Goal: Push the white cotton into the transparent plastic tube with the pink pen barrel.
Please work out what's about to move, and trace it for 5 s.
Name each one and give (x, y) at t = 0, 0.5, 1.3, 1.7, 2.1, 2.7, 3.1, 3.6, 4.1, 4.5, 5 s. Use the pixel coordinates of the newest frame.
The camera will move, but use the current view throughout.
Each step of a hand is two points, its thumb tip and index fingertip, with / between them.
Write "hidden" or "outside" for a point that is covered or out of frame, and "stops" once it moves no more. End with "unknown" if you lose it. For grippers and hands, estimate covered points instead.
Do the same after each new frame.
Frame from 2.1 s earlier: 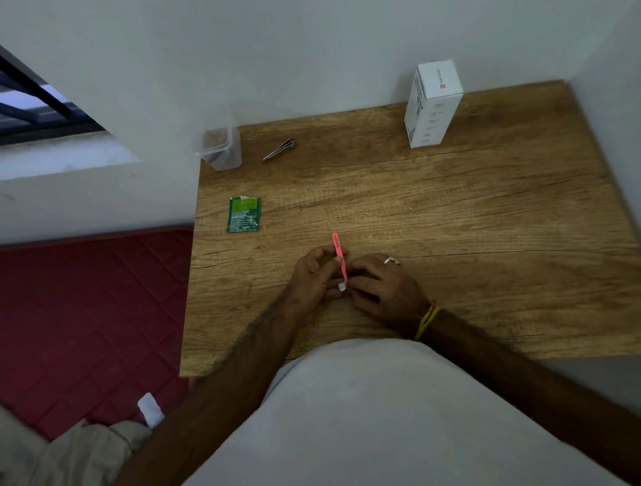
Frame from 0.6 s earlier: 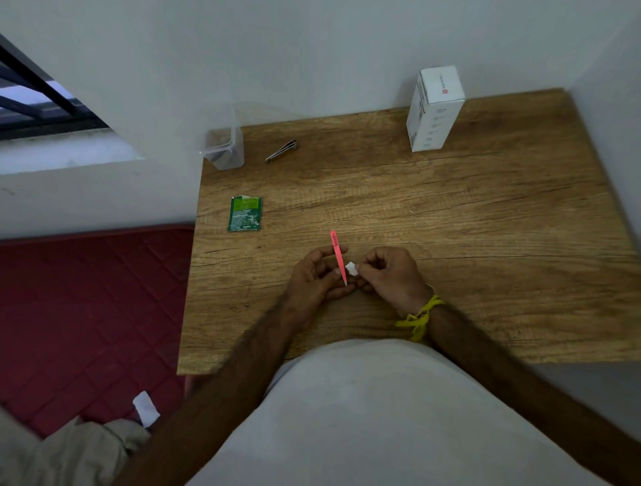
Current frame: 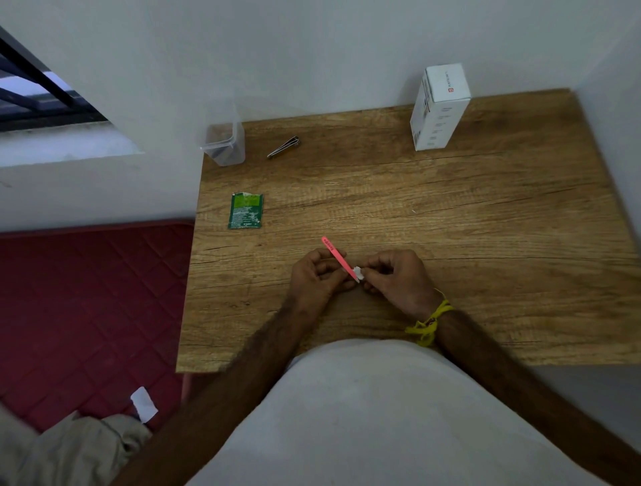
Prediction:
left hand: (353, 271)/(345, 258) (354, 273)/(347, 259) (339, 261)/(342, 250) (337, 258)/(339, 239) (344, 265)/(345, 244) (341, 261)/(346, 245) (337, 258)/(342, 245) (340, 260)/(346, 246) (337, 257)/(341, 240) (334, 256)/(340, 241) (327, 248)/(331, 237)
right hand: (359, 272)/(358, 267) (359, 276)/(354, 277) (355, 283)/(355, 283) (355, 284)/(355, 283) (356, 285)/(353, 283) (355, 273)/(353, 280) (355, 274)/(354, 279) (354, 274)/(352, 276) (352, 272)/(347, 275) (354, 275)/(351, 279) (363, 277)/(364, 281)

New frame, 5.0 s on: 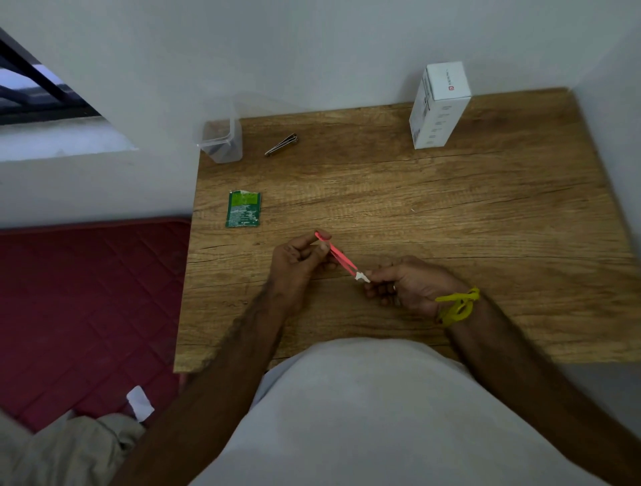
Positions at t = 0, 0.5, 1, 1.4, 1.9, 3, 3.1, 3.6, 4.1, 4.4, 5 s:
small white cotton piece: (362, 277) (382, 252) (377, 254) (369, 251) (363, 253) hidden hidden hidden hidden hidden hidden
left hand: (326, 247)/(330, 236) (336, 252)/(330, 243) (344, 257)/(335, 246) (347, 256)/(338, 247) (347, 258)/(340, 249) (339, 259)/(340, 255) stops
right hand: (362, 276)/(363, 280) (389, 247)/(384, 248) (382, 250)/(379, 247) (377, 258)/(374, 254) (370, 260)/(370, 256) (358, 262)/(356, 262) (360, 264)/(358, 262) (363, 265)/(362, 263) (363, 268)/(362, 265) (372, 268)/(371, 266) (378, 271)/(376, 265)

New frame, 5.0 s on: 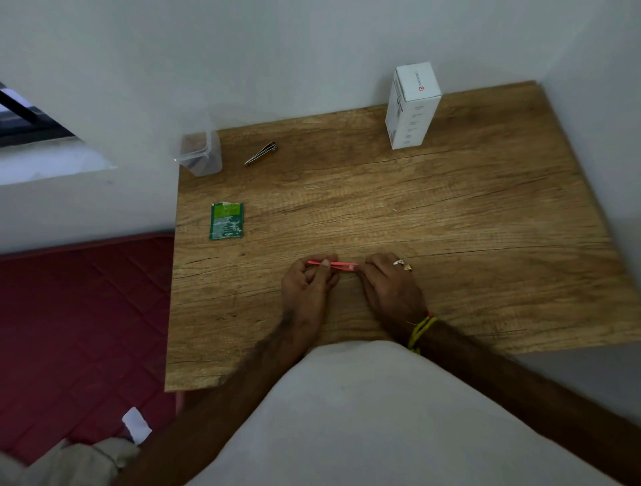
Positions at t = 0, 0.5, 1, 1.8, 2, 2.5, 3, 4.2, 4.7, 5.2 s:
pink tweezers: (335, 265) (324, 258) (322, 262) (329, 262) (320, 261) (310, 261) (315, 261) (331, 262) (331, 260) (301, 263)
small white cotton piece: hidden (368, 256) (325, 262) (333, 256) (323, 255) (310, 255) (317, 254) (355, 256) (368, 243) (354, 236)
left hand: (325, 264)/(326, 260) (314, 258)/(318, 257) (315, 256)/(326, 256) (314, 258)/(327, 257) (309, 259)/(324, 257) (300, 258)/(322, 257) (305, 257)/(323, 256) (309, 257)/(326, 258) (308, 257)/(323, 258) (285, 261)/(292, 260)
right hand: (364, 272)/(362, 267) (381, 259)/(375, 256) (337, 264)/(333, 255) (342, 265)/(338, 252) (332, 263)/(329, 251) (319, 263)/(315, 253) (326, 260)/(323, 252) (364, 265)/(360, 254) (379, 244)/(374, 240) (346, 228)/(341, 224)

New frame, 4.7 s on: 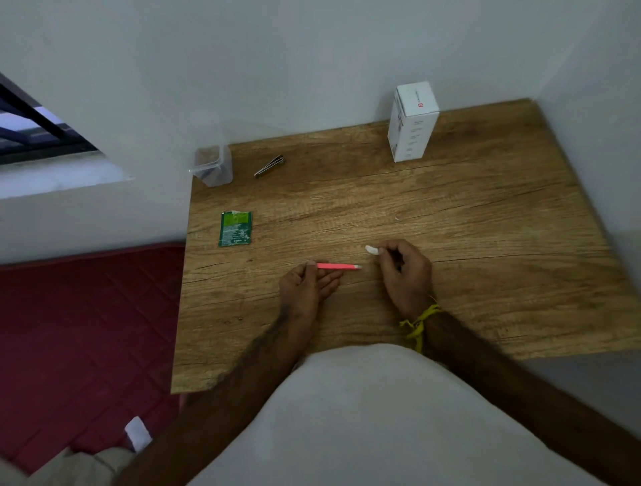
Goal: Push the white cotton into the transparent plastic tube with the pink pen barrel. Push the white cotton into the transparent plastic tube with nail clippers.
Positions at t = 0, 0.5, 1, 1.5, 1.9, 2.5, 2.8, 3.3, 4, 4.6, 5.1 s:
pink tweezers: (335, 266) (308, 269) (303, 261) (309, 259) (311, 261) (300, 248) (261, 221) (200, 141) (210, 145) (217, 154) (222, 161)
small white cotton piece: (372, 250) (358, 243) (346, 237) (344, 240) (343, 242) (317, 230) (297, 208) (296, 185) (299, 181) stops
left hand: (313, 262)/(327, 264) (291, 267)/(298, 266) (285, 253)/(293, 253) (291, 251)/(298, 252) (291, 254)/(298, 254) (282, 242)/(289, 244) (237, 212)/(245, 215) (179, 120)/(175, 123) (188, 119)/(184, 116) (222, 130)/(221, 125) (277, 172)/(274, 173)
right hand: (381, 250)/(377, 247) (350, 235)/(345, 231) (349, 228)/(355, 228) (352, 230)/(353, 230) (342, 240)/(345, 239) (317, 230)/(323, 228) (294, 206)/(298, 203) (300, 185)/(303, 188) (305, 184)/(303, 180) stops

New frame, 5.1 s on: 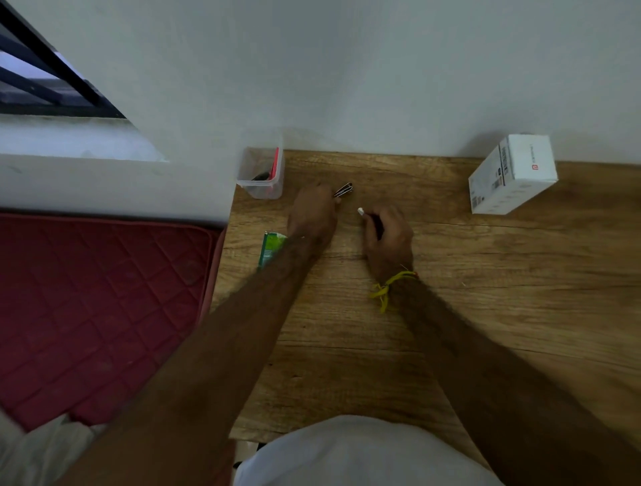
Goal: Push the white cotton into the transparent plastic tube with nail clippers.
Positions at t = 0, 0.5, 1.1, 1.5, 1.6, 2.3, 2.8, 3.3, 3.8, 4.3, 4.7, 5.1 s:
small white cotton piece: (361, 211) (384, 245) (369, 302) (374, 304) (367, 310) (369, 308) (369, 312) (368, 315) (367, 317) (369, 324) (366, 333) (367, 332)
silver and yellow nail clippers: (340, 192) (353, 295) (370, 325) (371, 326) (369, 324) (368, 325) (369, 328) (372, 332) (370, 329) stops
left hand: (336, 197)/(330, 195) (356, 306)/(351, 289) (374, 343)/(369, 315) (374, 344)/(369, 316) (373, 343)/(367, 315) (371, 341)/(368, 314) (371, 346)/(371, 318) (373, 351)/(374, 323) (370, 352)/(371, 321) (371, 357)/(369, 319) stops
right hand: (369, 216)/(366, 213) (391, 255)/(391, 250) (382, 311)/(376, 306) (385, 314)/(378, 304) (381, 319)/(375, 308) (380, 319)/(373, 307) (379, 320)/(373, 309) (379, 324)/(372, 314) (379, 327)/(372, 316) (381, 332)/(374, 322) (378, 338)/(370, 327) (379, 341)/(370, 329)

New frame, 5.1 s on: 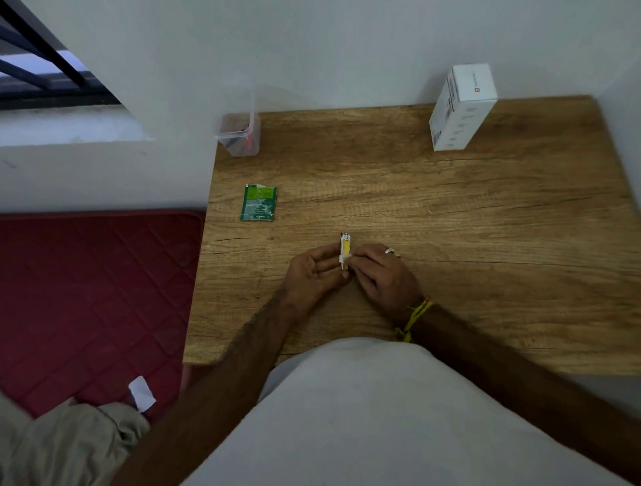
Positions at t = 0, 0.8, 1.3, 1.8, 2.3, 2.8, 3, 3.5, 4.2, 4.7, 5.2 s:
small white cotton piece: (344, 259) (341, 265) (340, 269) (359, 239) (368, 251) (371, 253) (373, 255) (377, 258) (377, 230) (362, 250) (355, 256)
silver and yellow nail clippers: (345, 253) (345, 253) (344, 252) (352, 249) (343, 245) (343, 252) (346, 258) (345, 261) (357, 270) stops
left hand: (348, 280)/(344, 250) (339, 251)/(345, 250) (344, 254)/(345, 248) (356, 259)/(349, 241) (352, 258)/(343, 236) (346, 261)/(346, 249) (347, 264)/(348, 252) (347, 263)/(353, 255) (361, 271)/(356, 257) (364, 274)/(360, 254) (362, 279)/(359, 257)
right hand: (354, 265)/(346, 257) (355, 270)/(346, 260) (352, 274)/(343, 264) (370, 246)/(365, 239) (378, 248)/(371, 241) (353, 269)/(354, 264) (355, 276)/(356, 268) (376, 252)/(375, 258) (379, 235)/(379, 228) (374, 256)/(370, 249) (367, 264)/(360, 256)

